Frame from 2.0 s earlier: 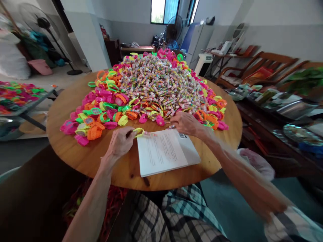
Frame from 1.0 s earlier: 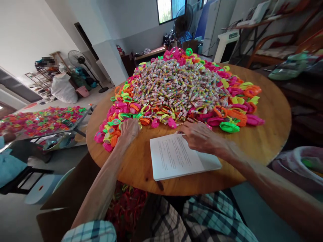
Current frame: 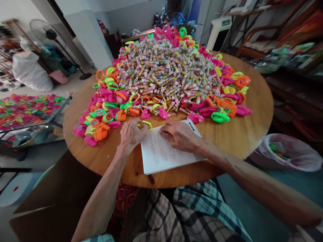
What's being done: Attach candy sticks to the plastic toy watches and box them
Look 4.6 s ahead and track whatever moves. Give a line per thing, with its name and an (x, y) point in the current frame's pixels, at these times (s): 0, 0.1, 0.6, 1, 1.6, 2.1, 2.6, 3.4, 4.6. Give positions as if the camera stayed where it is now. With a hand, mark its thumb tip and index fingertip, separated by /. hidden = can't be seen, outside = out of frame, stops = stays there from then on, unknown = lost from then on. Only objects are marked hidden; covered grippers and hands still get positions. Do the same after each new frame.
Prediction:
pink toy watch: (164, 114) (164, 114) (164, 114) (164, 114) (164, 114) (164, 114) (164, 114) (147, 114) (147, 128)
wrapped candy stick: (162, 132) (161, 132) (156, 130) (155, 130) (155, 129) hidden hidden hidden hidden
right hand: (163, 132)/(163, 134) (161, 132)/(161, 134) (157, 131)/(156, 132) (158, 135)/(157, 134) (157, 138)/(156, 138) (167, 115)/(169, 119) (163, 110)/(163, 115) unknown

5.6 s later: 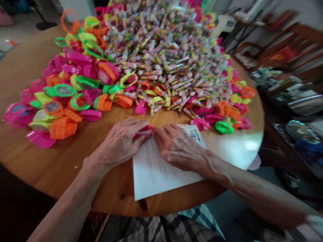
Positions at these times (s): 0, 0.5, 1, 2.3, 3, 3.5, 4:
pink toy watch: (201, 124) (201, 124) (205, 118) (146, 120) (142, 132) stops
wrapped candy stick: hidden hidden hidden (174, 117) (162, 132) (162, 128) (156, 134)
right hand: (158, 143)/(159, 145) (201, 126)/(198, 124) (210, 116)/(204, 121) (181, 119)/(174, 123) (173, 135)/(162, 136) (163, 129)/(167, 134) (159, 138)/(156, 139)

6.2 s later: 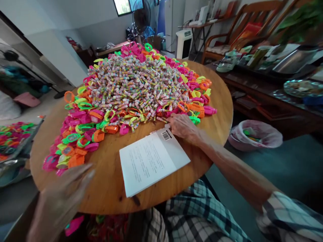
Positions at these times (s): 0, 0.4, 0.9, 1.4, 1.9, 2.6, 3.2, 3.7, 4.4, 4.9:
green toy watch: (194, 120) (194, 120) (189, 122) (172, 125) (132, 135) (125, 140) (125, 147) (125, 147) (123, 147) (68, 219)
wrapped candy stick: hidden hidden hidden hidden (154, 137) (139, 140) (138, 146) (134, 146) (106, 183) (82, 214)
right hand: (171, 126)/(170, 125) (191, 120)/(188, 120) (195, 124)/(191, 122) (179, 127)/(176, 125) (149, 137)/(146, 135) (141, 140)/(140, 142) (138, 147)/(136, 147) (135, 148)/(137, 150) (137, 151)/(140, 152) unknown

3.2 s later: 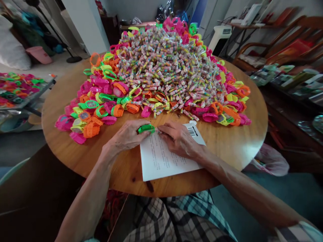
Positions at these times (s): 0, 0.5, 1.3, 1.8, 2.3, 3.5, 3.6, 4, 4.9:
green toy watch: (146, 128) (144, 128) (146, 124) (76, 182) hidden hidden hidden hidden hidden
orange toy watch: (91, 130) (91, 130) (91, 130) (91, 130) hidden (131, 136) (132, 137) (153, 126) (154, 128)
wrapped candy stick: (159, 132) (156, 130) (120, 158) (91, 181) hidden hidden hidden hidden hidden
left hand: (150, 131)/(151, 132) (151, 132)/(151, 132) (149, 131)/(152, 129) (81, 169)/(81, 160) (91, 132)/(85, 138) (130, 140)/(129, 134) (129, 138)/(128, 137) (151, 129)/(152, 129) (155, 131)/(156, 129)
right hand: (161, 133)/(157, 132) (158, 133)/(156, 135) (156, 137)/(158, 138) unknown

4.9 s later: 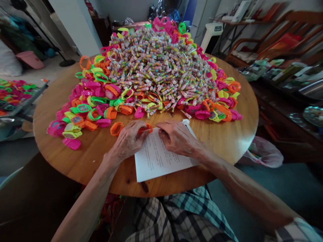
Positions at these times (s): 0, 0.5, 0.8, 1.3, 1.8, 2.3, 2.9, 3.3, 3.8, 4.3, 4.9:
orange toy watch: (146, 129) (144, 129) (144, 129) (144, 127) (145, 126) (90, 153) hidden hidden hidden hidden hidden
orange toy watch: (117, 129) (117, 129) (117, 129) (117, 129) (117, 129) (117, 129) (115, 128) (130, 124) (138, 122) (142, 124) (136, 131)
wrapped candy stick: (159, 129) (157, 129) (154, 131) (153, 130) (138, 138) (118, 149) hidden hidden hidden hidden hidden
left hand: (148, 131)/(149, 129) (148, 131)/(150, 127) (148, 132)/(150, 127) (149, 132)/(151, 126) (147, 131)/(151, 129) (105, 155)/(105, 146) (114, 128)/(111, 135) (124, 128)/(132, 115) (143, 122)/(143, 119) (147, 126)/(143, 119) (141, 134)/(140, 127)
right hand: (161, 132)/(158, 132) (158, 130)/(157, 134) (155, 132)/(154, 135) (156, 134)/(155, 136) (157, 138)/(158, 141) (160, 126)/(161, 132) (154, 119)/(151, 118) (163, 134)/(161, 136) (157, 131)/(159, 135) (159, 131)/(159, 133) (152, 133)/(152, 136)

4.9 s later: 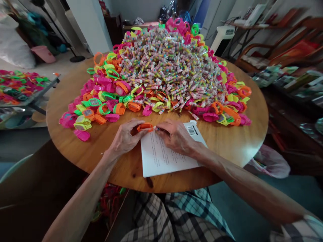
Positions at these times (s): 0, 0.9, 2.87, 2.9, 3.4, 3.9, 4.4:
pink toy watch: (82, 135) (82, 135) (109, 131) (110, 131) (113, 130) (108, 135) (121, 129)
wrapped candy stick: hidden hidden hidden hidden hidden (158, 117) (165, 134)
left hand: (149, 131)/(148, 124) (147, 132)/(150, 126) (110, 134)/(110, 133) (111, 134)/(112, 133) (112, 134)/(113, 134) (104, 130)/(105, 127) (129, 130)/(124, 125)

